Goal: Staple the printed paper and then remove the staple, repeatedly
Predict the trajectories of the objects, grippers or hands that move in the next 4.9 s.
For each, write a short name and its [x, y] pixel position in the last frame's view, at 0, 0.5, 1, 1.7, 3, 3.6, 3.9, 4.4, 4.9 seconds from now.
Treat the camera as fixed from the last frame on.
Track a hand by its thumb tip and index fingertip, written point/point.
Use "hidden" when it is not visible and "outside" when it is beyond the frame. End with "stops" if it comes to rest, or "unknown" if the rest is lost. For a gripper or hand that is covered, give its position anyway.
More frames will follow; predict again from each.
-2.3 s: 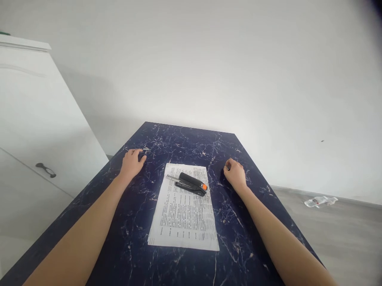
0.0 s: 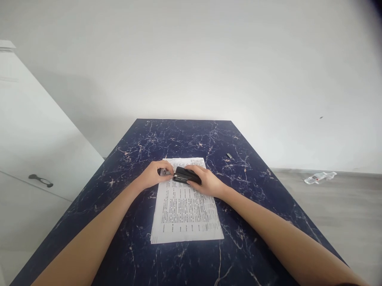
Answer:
black stapler with orange button: [187, 176] [188, 175] [190, 177] [192, 174] [213, 185] [203, 187] [201, 187] stops
stack of printed paper: [186, 200] [186, 200] [186, 200] [189, 200] [170, 179] stops
left hand: [173, 176]/[173, 176] [168, 177]/[172, 176] [175, 177]/[177, 172] [170, 170]/[169, 161] [154, 155]/[153, 154] [156, 155]/[155, 155] stops
right hand: [190, 182]/[185, 170] [191, 181]/[185, 168] [192, 182]/[187, 171] [192, 178]/[190, 170] [205, 197]/[200, 190] [195, 175]/[205, 186] [193, 177]/[202, 188] [191, 180]/[196, 188] [191, 180]/[199, 190]

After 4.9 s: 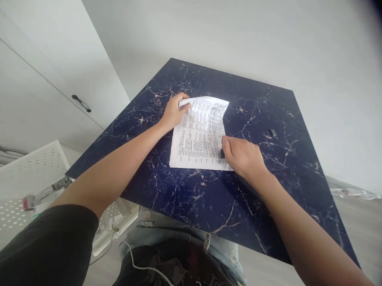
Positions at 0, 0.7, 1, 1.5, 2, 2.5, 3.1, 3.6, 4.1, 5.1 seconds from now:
black stapler with orange button: [224, 153] [252, 138] [195, 134] [246, 172] [252, 181] [252, 181] [252, 181] [252, 181] [223, 142] [213, 132]
stack of printed paper: [200, 133] [194, 145] [194, 146] [240, 181] [209, 158] stops
left hand: [189, 106]/[190, 104] [188, 117]/[193, 106] [189, 111]/[193, 105] [186, 103]/[190, 103] [181, 100]/[186, 101] [166, 94]/[174, 94] [165, 96]/[173, 97] [201, 137]/[210, 134] [200, 143]/[211, 126] [202, 134]/[199, 129]
right hand: [225, 140]/[228, 153] [249, 138]/[250, 137] [201, 142]/[200, 134] [253, 182]/[253, 168] [245, 132]/[262, 124] [196, 110]/[213, 104] [182, 124]/[171, 115] [224, 132]/[215, 128] [237, 143]/[231, 134] [236, 133]/[232, 124]

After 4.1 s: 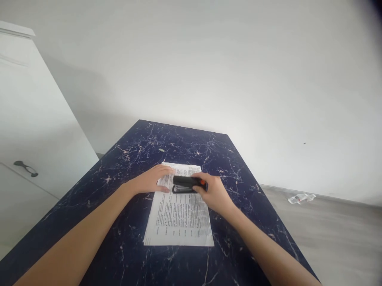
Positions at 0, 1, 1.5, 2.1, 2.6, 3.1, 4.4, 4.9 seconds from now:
black stapler with orange button: [190, 184] [181, 177] stops
left hand: [169, 192]/[176, 174] [169, 183]/[167, 178] [169, 183]/[167, 178] [169, 183]/[167, 178] [169, 183]/[167, 178] [169, 183]/[167, 178] [153, 154]/[162, 156] [170, 168]/[174, 166]
right hand: [196, 187]/[190, 180] [195, 177]/[190, 171] [194, 176]/[190, 172] [195, 176]/[190, 172] [194, 176]/[189, 172] [195, 177]/[189, 172] [189, 182]/[183, 173] [185, 188]/[177, 186]

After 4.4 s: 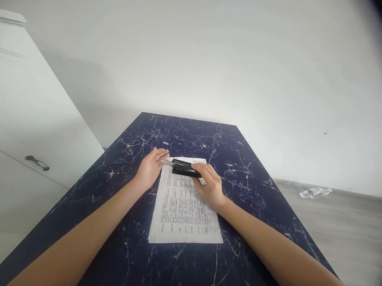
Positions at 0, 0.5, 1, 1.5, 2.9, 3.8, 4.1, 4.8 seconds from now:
small strip of staples: hidden hidden [174, 160] [174, 160] [183, 172] [216, 157] stops
small strip of staples: [166, 143] [166, 143] [166, 143] [166, 143] [166, 143] [166, 143] [166, 143] [161, 154]
left hand: [156, 147]/[165, 149] [174, 161]/[178, 160] [173, 160]/[178, 159] [174, 162]/[178, 159] [180, 171]/[184, 170] [161, 155]/[163, 154] [161, 156]/[165, 149] [157, 154]/[159, 155]
right hand: [195, 176]/[189, 167] [191, 183]/[181, 181] [189, 184]/[180, 184] [190, 185]/[180, 184] [192, 178]/[188, 171] [223, 156]/[222, 156] [226, 157]/[225, 155] [224, 159]/[223, 158]

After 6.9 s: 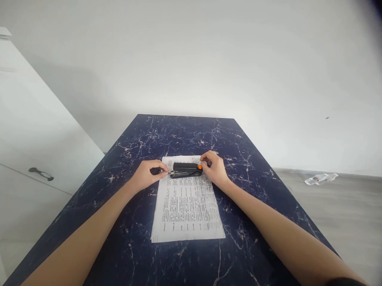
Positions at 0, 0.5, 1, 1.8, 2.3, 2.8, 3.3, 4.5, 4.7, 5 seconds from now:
left hand: [168, 173]/[168, 173] [167, 171]/[168, 172] [167, 173]/[169, 173] [167, 175]/[169, 176] [159, 176]/[163, 175] [162, 172]/[164, 175] [166, 171]/[167, 174] [172, 170]/[176, 171] [171, 170]/[176, 174] [172, 170]/[177, 175]
right hand: [205, 163]/[203, 163] [211, 157]/[211, 154] [208, 155]/[204, 153] [198, 164]/[196, 166] [194, 169]/[193, 163] [191, 173]/[187, 164] stops

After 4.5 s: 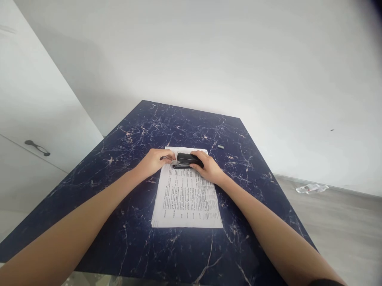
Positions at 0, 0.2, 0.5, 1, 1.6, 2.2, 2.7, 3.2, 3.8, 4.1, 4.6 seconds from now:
black stapler with orange button: [189, 160] [189, 161] [189, 161] [191, 161] [198, 159] [198, 165] [194, 165] [194, 170] stops
left hand: [172, 159]/[177, 161] [172, 160]/[177, 164] [173, 159]/[177, 165] [171, 156]/[176, 157] [174, 158]/[178, 158] [182, 173]/[184, 173] [185, 168]/[186, 164] [188, 174]/[192, 167] stops
right hand: [192, 164]/[190, 156] [192, 164]/[190, 156] [192, 164]/[189, 155] [192, 165]/[190, 154] [201, 161]/[197, 151] [208, 162]/[200, 155] [203, 162]/[196, 156] [200, 167]/[194, 161] stops

